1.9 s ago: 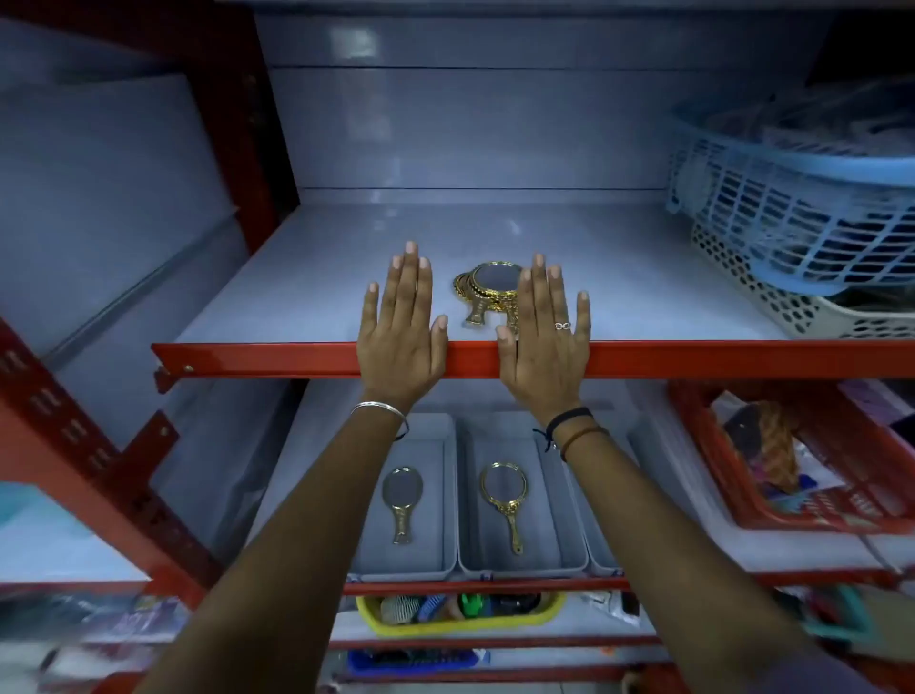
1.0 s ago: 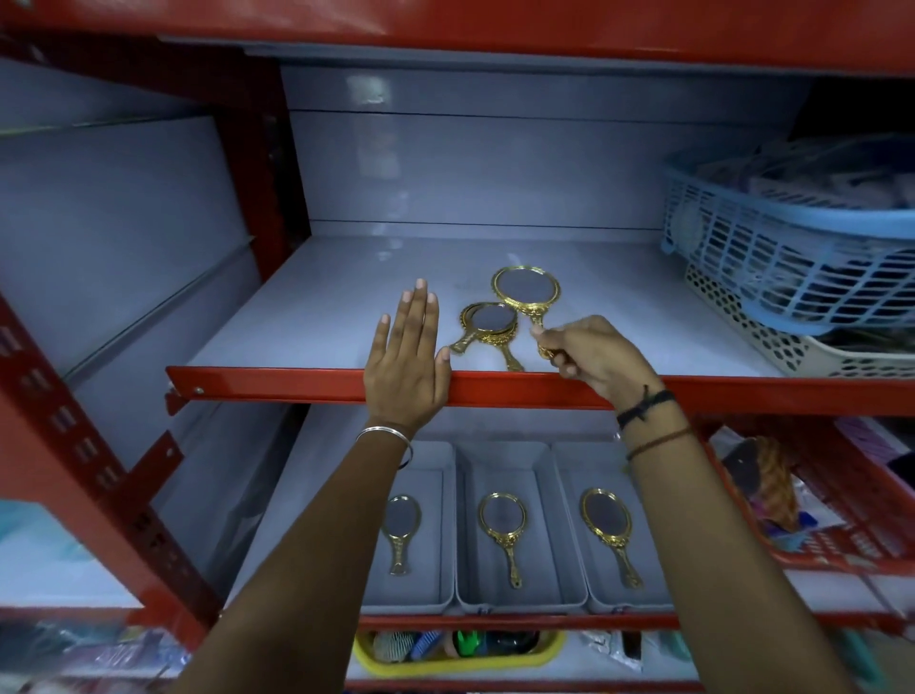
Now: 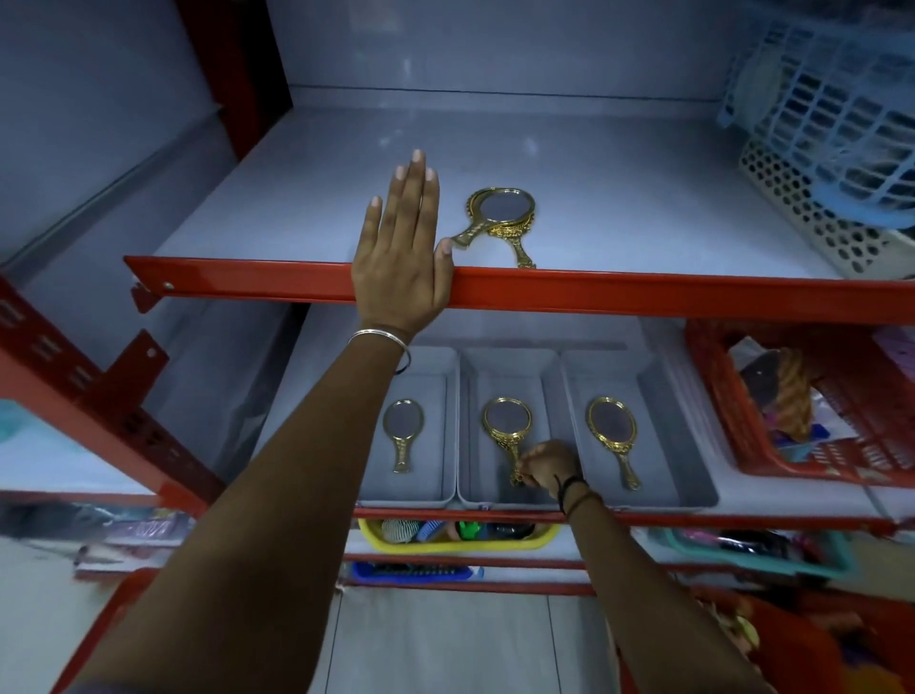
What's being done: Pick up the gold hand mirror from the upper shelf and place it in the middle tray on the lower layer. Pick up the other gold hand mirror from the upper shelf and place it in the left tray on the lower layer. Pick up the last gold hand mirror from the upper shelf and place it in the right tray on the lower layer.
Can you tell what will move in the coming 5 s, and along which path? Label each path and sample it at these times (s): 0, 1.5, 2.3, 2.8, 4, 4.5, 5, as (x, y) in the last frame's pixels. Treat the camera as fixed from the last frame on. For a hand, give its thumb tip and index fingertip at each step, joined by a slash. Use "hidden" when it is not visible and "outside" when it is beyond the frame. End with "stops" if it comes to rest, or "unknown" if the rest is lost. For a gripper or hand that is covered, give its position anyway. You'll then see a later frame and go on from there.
small oval gold hand mirror: (497, 213) (487, 170) (401, 424) stops
large ornate oval gold hand mirror: (508, 229) (508, 229) (508, 229) (508, 229) (552, 218) (616, 417) (614, 432)
left hand: (440, 230)/(416, 167) (430, 238)/(412, 176) (389, 238)/(373, 178) (389, 231)/(375, 180) (390, 240)/(375, 183) (389, 237)/(373, 179) (388, 233)/(370, 174)
right hand: (523, 468)/(528, 475) (486, 200)/(491, 210) (402, 448)/(411, 448) (402, 373)/(414, 401) (566, 277)/(561, 283) (625, 448)/(624, 451) (618, 451)/(623, 467)

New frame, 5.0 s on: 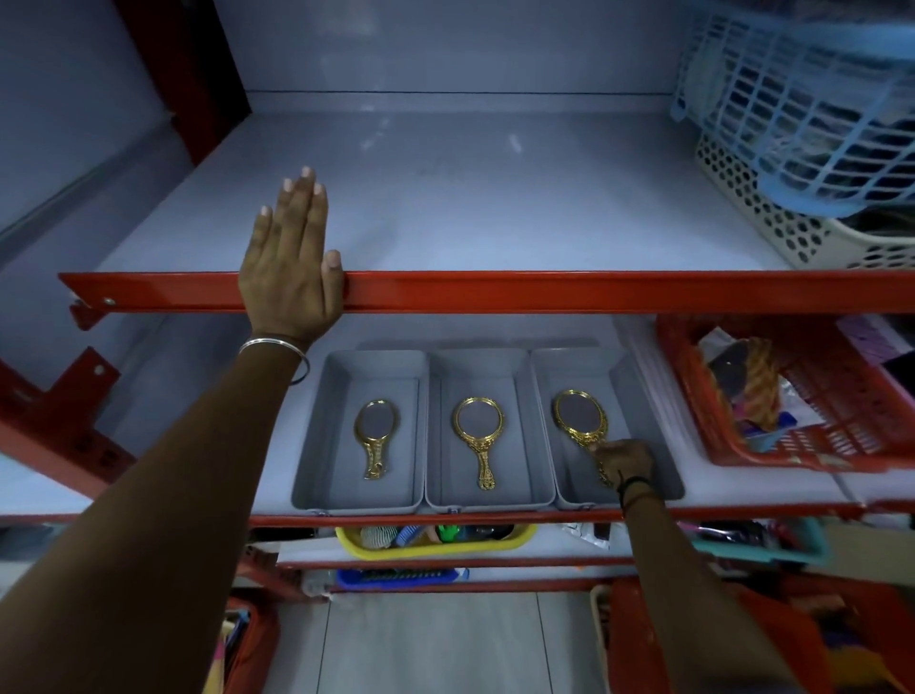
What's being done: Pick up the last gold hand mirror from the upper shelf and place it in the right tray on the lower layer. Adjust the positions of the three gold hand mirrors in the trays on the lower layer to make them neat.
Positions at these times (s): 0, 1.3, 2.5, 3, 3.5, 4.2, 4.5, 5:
left hand: (329, 239)/(309, 180) (347, 449)/(353, 449) (355, 458)/(364, 460) (349, 425)/(359, 425) (468, 446)/(472, 448) (471, 463)/(477, 466) (470, 452)/(470, 456) (566, 443)/(574, 447)
right hand: (588, 447)/(595, 463) (382, 448)/(375, 462) (377, 457)/(374, 465) (388, 426)/(389, 440) (500, 453)/(498, 463) (497, 457)/(486, 459) (494, 457)/(488, 467) (606, 446)/(602, 450)

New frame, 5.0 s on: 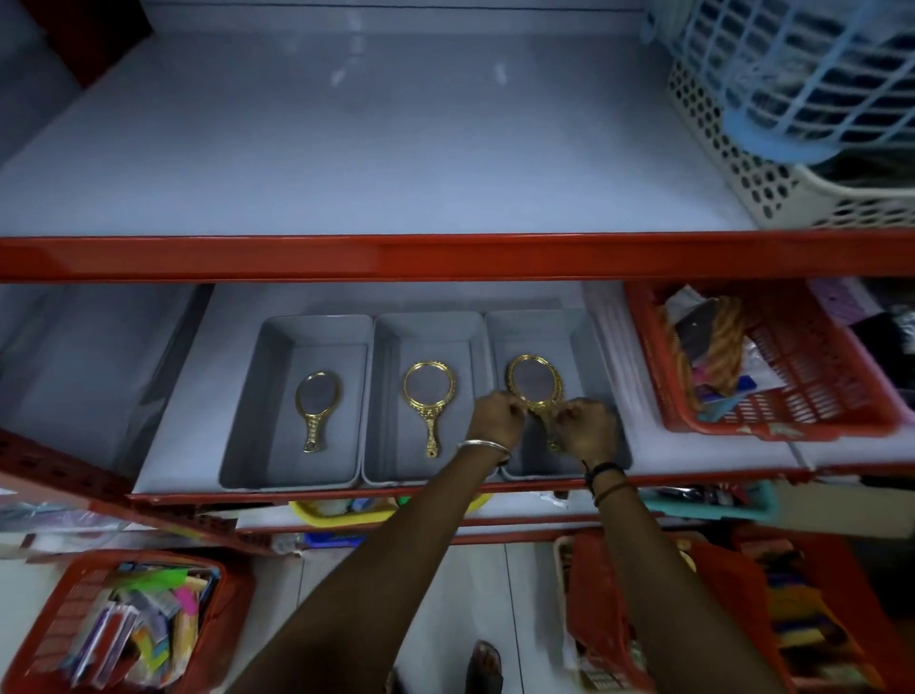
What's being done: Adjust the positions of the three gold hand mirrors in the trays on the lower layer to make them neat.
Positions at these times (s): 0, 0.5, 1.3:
left hand: (513, 414)/(523, 418) (536, 430)/(532, 430) (537, 423)/(538, 427)

